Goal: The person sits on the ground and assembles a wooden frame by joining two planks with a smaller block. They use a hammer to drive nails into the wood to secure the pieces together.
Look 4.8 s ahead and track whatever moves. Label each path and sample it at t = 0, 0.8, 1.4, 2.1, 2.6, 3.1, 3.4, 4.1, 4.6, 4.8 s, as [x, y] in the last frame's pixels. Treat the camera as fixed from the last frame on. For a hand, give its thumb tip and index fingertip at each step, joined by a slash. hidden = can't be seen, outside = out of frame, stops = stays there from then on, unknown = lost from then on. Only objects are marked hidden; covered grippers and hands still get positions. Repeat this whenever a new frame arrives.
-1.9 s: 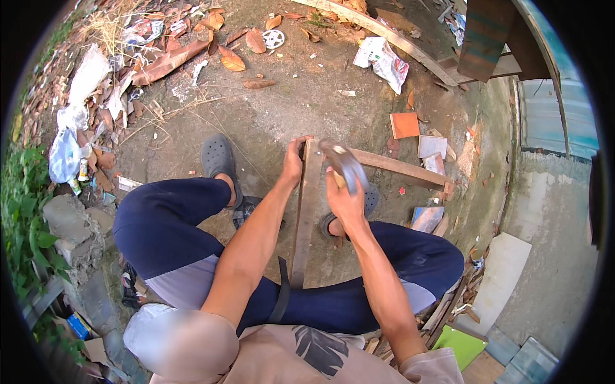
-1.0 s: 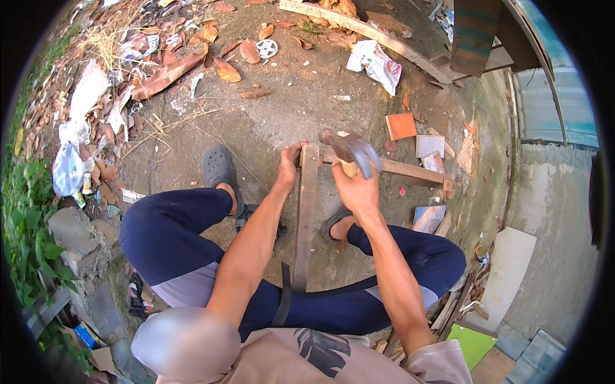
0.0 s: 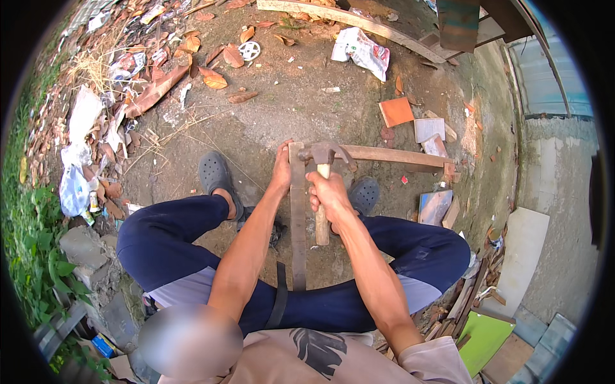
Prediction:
claw hammer with wooden handle: [323, 173] [316, 174] [327, 167] [317, 165] [322, 156] [349, 157] [341, 156] [321, 167] [341, 159] [364, 158]
left hand: [286, 147]/[295, 141] [283, 146]/[291, 140] [284, 146]/[292, 140] [291, 161]/[285, 155] [282, 172]/[286, 166] [290, 174]/[293, 172] [291, 173]/[304, 183] [293, 175]/[308, 183] [289, 172]/[309, 186] [287, 173]/[307, 186]
right hand: [309, 174]/[311, 181] [301, 179]/[305, 186] [310, 171]/[315, 178] [308, 171]/[315, 156] [314, 165]/[318, 161] [327, 158]/[327, 153] [322, 155]/[325, 153] [322, 170]/[322, 163] [332, 166]/[338, 165] [333, 158]/[332, 168]

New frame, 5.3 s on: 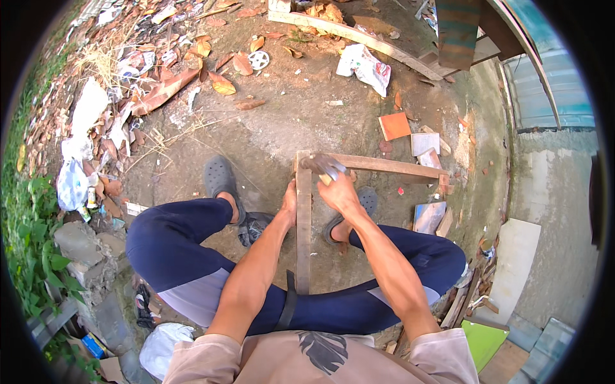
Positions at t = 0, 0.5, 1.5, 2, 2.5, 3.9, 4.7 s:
claw hammer with wooden handle: [326, 173] [343, 171] [338, 187] [340, 196] [333, 171] [315, 164] [292, 216]
L-shaped wooden plank frame: [304, 178] [304, 177] [303, 177] [305, 177] [303, 174] [321, 168] [285, 175]
left hand: [292, 179]/[310, 192] [291, 181]/[310, 189] [294, 152]/[299, 149] [292, 166]/[312, 169] [290, 164]/[311, 166] [292, 168]/[290, 162] [289, 153]/[284, 151]
right hand: [326, 180]/[326, 177] [331, 172]/[335, 164] [340, 188]/[341, 181] [337, 193]/[340, 188] [340, 177]/[335, 169] [311, 161]/[319, 166] [279, 221]/[291, 228]

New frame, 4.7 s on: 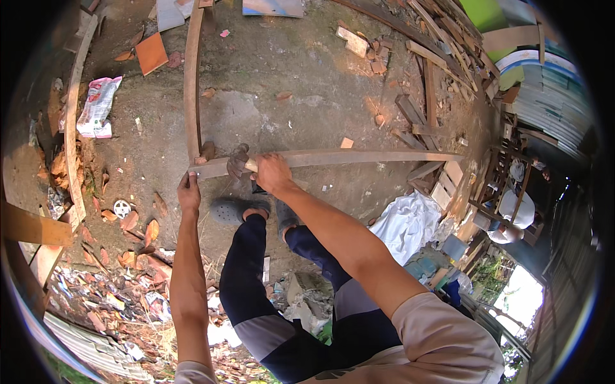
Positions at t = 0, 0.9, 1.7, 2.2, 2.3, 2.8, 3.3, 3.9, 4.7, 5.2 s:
claw hammer with wooden handle: [249, 165] [270, 154] [275, 163] [235, 152] [236, 150] [226, 161] [223, 169] [227, 168] [227, 166] [240, 150]
L-shaped wooden plank frame: [213, 168] [214, 156] [218, 148] [211, 148] [210, 148] [215, 149] [217, 145] [218, 145] [213, 153] [216, 155]
left hand: [193, 171]/[193, 170] [200, 143]/[192, 132] [198, 131]/[202, 129] [193, 133]/[197, 132] [194, 133]/[197, 132] [194, 134]/[208, 132] [199, 129]/[208, 129] [197, 129]/[208, 128] [195, 140]/[205, 131] [180, 151]/[202, 144]
right hand: [254, 178]/[260, 165] [279, 161]/[281, 148] [275, 175]/[288, 159] [234, 167]/[248, 151] [235, 163]/[248, 148] [219, 174]/[232, 164] [220, 180]/[229, 167] [225, 180]/[234, 166] [222, 177]/[234, 167] [239, 169]/[250, 155]

